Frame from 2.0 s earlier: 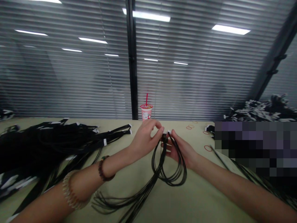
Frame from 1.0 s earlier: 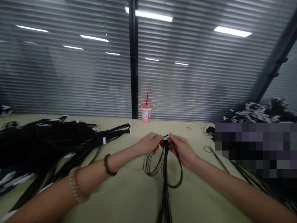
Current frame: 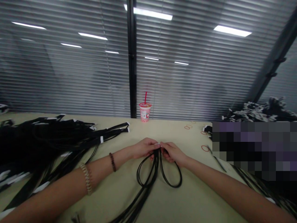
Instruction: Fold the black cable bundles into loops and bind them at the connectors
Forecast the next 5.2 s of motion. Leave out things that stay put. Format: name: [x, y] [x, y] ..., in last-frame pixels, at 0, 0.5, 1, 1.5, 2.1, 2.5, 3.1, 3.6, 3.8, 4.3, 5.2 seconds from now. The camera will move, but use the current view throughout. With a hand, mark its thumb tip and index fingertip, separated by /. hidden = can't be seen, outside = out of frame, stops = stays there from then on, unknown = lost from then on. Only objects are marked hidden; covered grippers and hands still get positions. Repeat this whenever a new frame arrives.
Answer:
black cable bundle with white connectors: [156, 166] [158, 165] [150, 157] [154, 158] [146, 166] [146, 168] [144, 170] [143, 170] [145, 170] [145, 170] [149, 170]
left hand: [161, 146]/[162, 152] [160, 143]/[161, 147] [154, 133]/[156, 136] [155, 130]/[159, 133] [145, 139]/[147, 143] [143, 140]/[147, 145] [142, 140]/[145, 145] [143, 141]/[147, 144] [143, 141]/[147, 144] [143, 141]/[147, 145] [145, 145]/[150, 149]
right hand: [160, 142]/[163, 152] [159, 144]/[161, 146] [160, 160]/[161, 140] [159, 158]/[165, 139] [144, 150]/[142, 158] [144, 155]/[143, 161] [142, 158]/[144, 165] [144, 158]/[149, 160] [144, 158]/[148, 161] [145, 150]/[145, 160] [147, 149]/[145, 155]

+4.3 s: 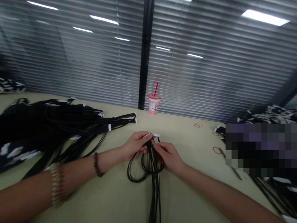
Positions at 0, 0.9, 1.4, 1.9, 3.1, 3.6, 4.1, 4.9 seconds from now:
black cable bundle with white connectors: [153, 165] [156, 165] [155, 166] [156, 168] [155, 161] [156, 159] [156, 163] [154, 169]
left hand: [153, 135]/[155, 138] [154, 139]/[158, 143] [154, 140]/[157, 144] [155, 142]/[157, 148] [153, 134]/[157, 139] [151, 134]/[156, 137] [154, 137]/[155, 142] [152, 139]/[155, 144]
right hand: [154, 144]/[153, 154] [156, 143]/[153, 149] [156, 143]/[154, 149] [156, 145]/[154, 151] [194, 121]/[188, 121] [213, 102]/[210, 99] [156, 146]/[156, 153] [160, 144]/[158, 149]

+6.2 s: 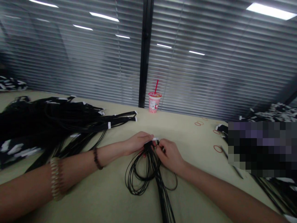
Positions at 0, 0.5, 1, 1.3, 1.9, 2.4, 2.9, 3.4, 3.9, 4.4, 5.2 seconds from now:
black cable bundle with white connectors: [155, 168] [154, 168] [155, 169] [155, 168] [155, 168] [155, 169] [155, 167] [155, 163] [153, 162] [153, 163] [156, 162]
left hand: [156, 136]/[156, 146] [156, 135]/[156, 145] [156, 135]/[156, 146] [157, 135]/[156, 146] [157, 136]/[156, 146] [157, 136]/[156, 147] [155, 133]/[155, 144] [150, 128]/[153, 136] [151, 128]/[154, 137] [152, 129]/[155, 138] [150, 128]/[154, 136]
right hand: [158, 147]/[160, 152] [157, 147]/[159, 152] [157, 146]/[158, 150] [156, 147]/[158, 151] [157, 147]/[158, 151] [157, 147]/[157, 150] [157, 144]/[159, 149] [161, 148]/[158, 143] [163, 142]/[164, 144] [167, 136]/[164, 135] [158, 150]/[156, 151]

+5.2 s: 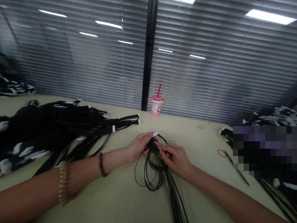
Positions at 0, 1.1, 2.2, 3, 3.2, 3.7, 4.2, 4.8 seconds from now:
black cable bundle with white connectors: [160, 166] [162, 168] [163, 172] [162, 170] [161, 173] [161, 175] stops
left hand: [154, 132]/[158, 139] [155, 133]/[159, 139] [159, 138]/[162, 147] [158, 136]/[160, 146] [159, 137]/[161, 148] [159, 139]/[160, 150] [159, 139]/[160, 149] [161, 141]/[161, 153]
right hand: [162, 154]/[160, 155] [162, 153]/[159, 153] [174, 153]/[169, 149] [181, 128]/[178, 129] [161, 148]/[161, 155] [163, 151]/[166, 159] [163, 150]/[164, 159] [162, 150]/[162, 158]

